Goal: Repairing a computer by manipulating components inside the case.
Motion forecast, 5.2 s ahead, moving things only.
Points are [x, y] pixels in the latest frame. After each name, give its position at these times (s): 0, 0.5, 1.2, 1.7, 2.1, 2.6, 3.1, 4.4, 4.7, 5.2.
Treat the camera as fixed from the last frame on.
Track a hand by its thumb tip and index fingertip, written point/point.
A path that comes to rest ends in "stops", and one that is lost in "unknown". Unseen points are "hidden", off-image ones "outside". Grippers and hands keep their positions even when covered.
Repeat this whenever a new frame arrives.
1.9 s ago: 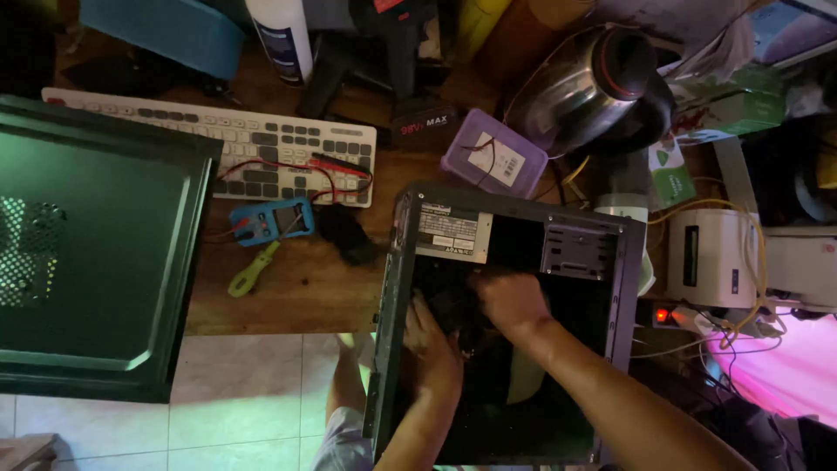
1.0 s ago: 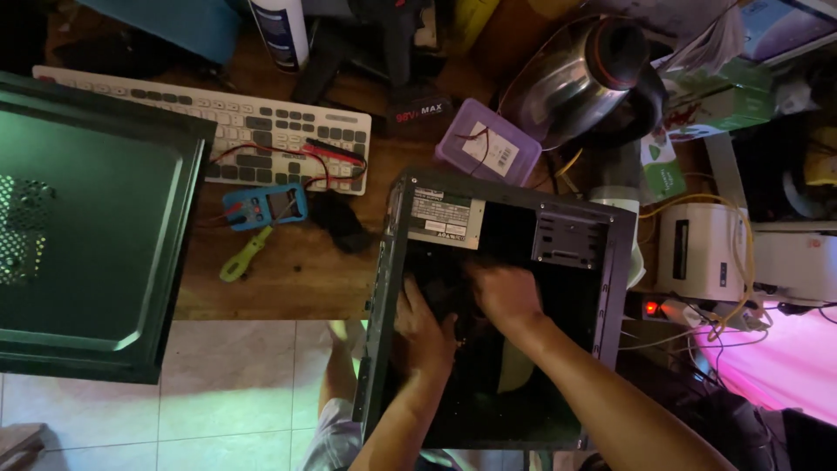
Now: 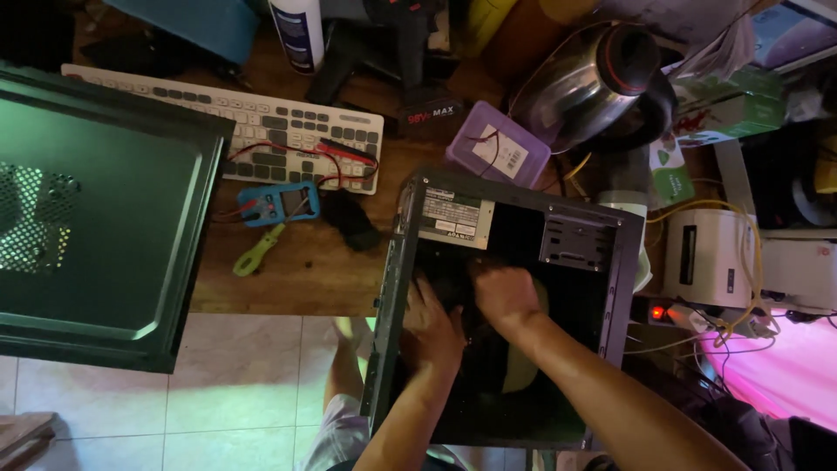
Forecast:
black motherboard with CPU cooler: [458, 321] [454, 319] [450, 325] [450, 324] [449, 323] [447, 328] [446, 327] [448, 331] stops
left hand: [461, 310]/[418, 273] [458, 307]/[407, 279] [434, 294]/[406, 277] [442, 309]/[403, 274] [433, 298]/[406, 277] [448, 333]/[417, 283] [439, 331]/[417, 289] [453, 352]/[418, 299] [454, 351]/[418, 299] [457, 361]/[429, 304]
right hand: [478, 286]/[480, 276] [475, 283]/[474, 280] [417, 271]/[425, 277] [419, 269]/[423, 273] [421, 267]/[427, 271] [417, 260]/[422, 268] [414, 268]/[420, 272] [408, 270]/[413, 271] [411, 264]/[417, 268] [432, 273]/[424, 266]

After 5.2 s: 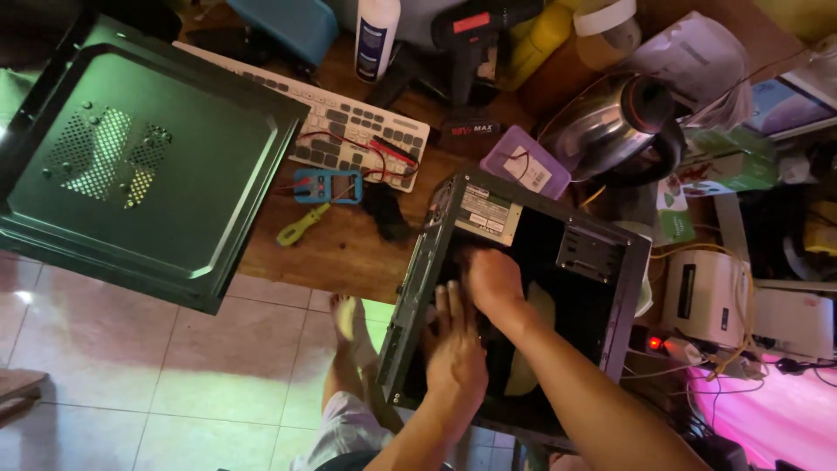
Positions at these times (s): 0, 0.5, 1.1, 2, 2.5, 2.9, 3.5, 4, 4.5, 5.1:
left hand: [482, 348]/[464, 292] [476, 352]/[461, 300] [488, 349]/[464, 297] [488, 343]/[464, 290] [478, 335]/[467, 284] [483, 340]/[473, 284] [479, 341]/[468, 288] [487, 343]/[474, 284] [469, 324]/[474, 291] [468, 322]/[472, 287]
right hand: [467, 268]/[459, 262] [448, 253]/[449, 255] [445, 257]/[447, 261] [493, 267]/[487, 254] [519, 296]/[516, 286] [511, 292]/[504, 279] [502, 288]/[497, 281] [510, 289]/[504, 279] [508, 337]/[506, 327] [494, 331]/[495, 316]

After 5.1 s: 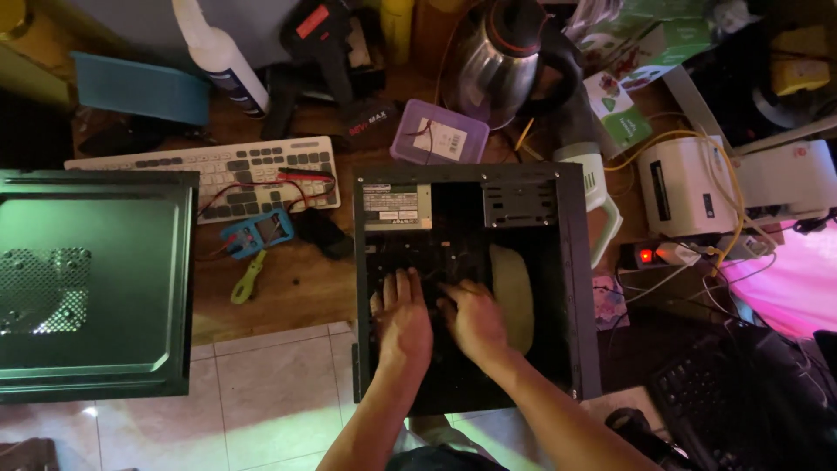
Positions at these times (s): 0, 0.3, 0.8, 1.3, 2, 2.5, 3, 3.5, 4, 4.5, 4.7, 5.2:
left hand: [417, 302]/[408, 268] [413, 307]/[406, 267] [422, 327]/[407, 269] [415, 292]/[416, 254] [416, 296]/[422, 258] [406, 292]/[419, 252] [406, 284]/[416, 258] [398, 306]/[416, 261] [406, 310]/[420, 261] [405, 300]/[421, 256] [403, 301]/[418, 257] [399, 293]/[414, 257]
right hand: [442, 302]/[440, 286] [440, 299]/[440, 282] [470, 305]/[466, 296] [443, 308]/[443, 304] [433, 316]/[438, 305] [434, 314]/[436, 306] [431, 313]/[432, 304] [483, 310]/[486, 301] [459, 320]/[457, 311] [441, 318]/[444, 304] [434, 319]/[437, 308] [435, 312]/[435, 305]

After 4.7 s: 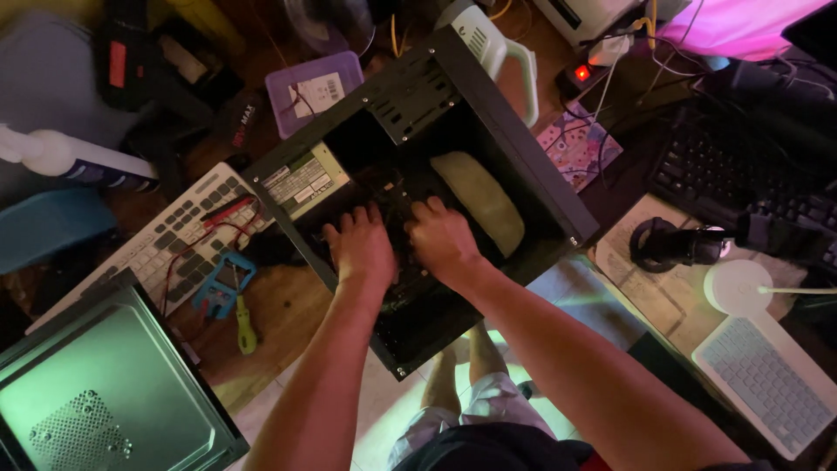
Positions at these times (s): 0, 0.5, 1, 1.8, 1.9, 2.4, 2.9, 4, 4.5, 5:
left hand: [383, 251]/[370, 206] [375, 247]/[366, 209] [380, 249]/[366, 207] [384, 248]/[373, 189] [384, 251]/[373, 194] [386, 252]/[374, 191] [381, 245]/[374, 192] [384, 246]/[366, 191] [379, 248]/[372, 199] [380, 242]/[371, 184]
right hand: [417, 247]/[414, 236] [414, 241]/[411, 236] [416, 241]/[409, 233] [416, 239]/[406, 228] [425, 221]/[419, 213] [410, 242]/[407, 232] [412, 241]/[405, 229] [408, 234]/[399, 229] [408, 242]/[401, 233] [408, 234]/[401, 230]

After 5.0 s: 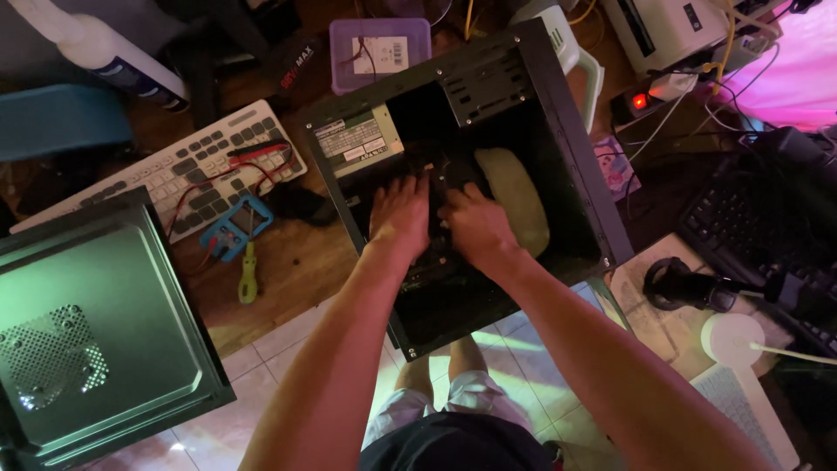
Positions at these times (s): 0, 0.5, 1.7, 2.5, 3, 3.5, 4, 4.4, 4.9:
black motherboard with CPU cooler: [433, 220] [431, 221] [432, 221] [445, 224] [437, 234] [439, 231] [448, 228] [442, 232] [433, 231]
left hand: [419, 227]/[425, 165] [416, 232]/[422, 178] [415, 230]/[420, 169] [448, 233]/[437, 190] [430, 237]/[436, 226] [431, 234]/[434, 230] [447, 231]/[451, 222] [433, 231]/[437, 225] [427, 234]/[429, 226]
right hand: [451, 225]/[444, 220] [449, 231]/[446, 225] [440, 230]/[442, 223] [548, 165]/[555, 155] [584, 169]/[607, 144] [580, 163]/[605, 136] stops

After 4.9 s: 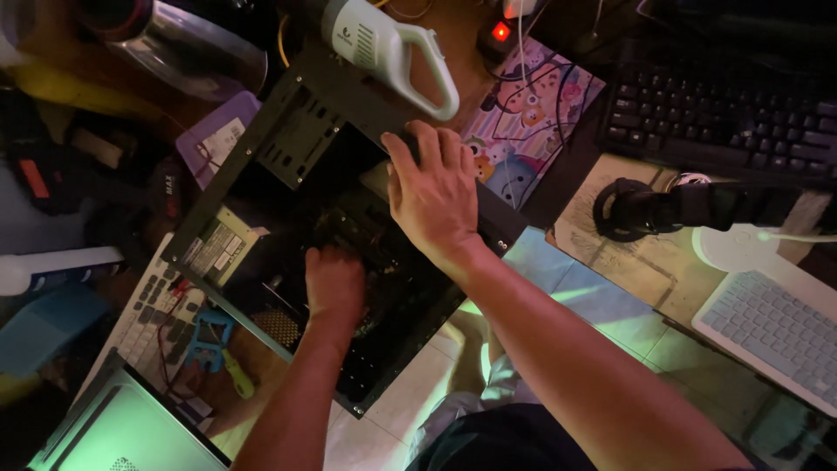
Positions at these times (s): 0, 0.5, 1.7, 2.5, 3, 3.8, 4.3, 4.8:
left hand: [354, 273]/[350, 266] [351, 274]/[352, 274] [354, 281]/[353, 284] [356, 294]/[351, 284] [347, 281]/[352, 278] [358, 275]/[355, 273] [352, 274]/[353, 271] [353, 285]/[354, 267]

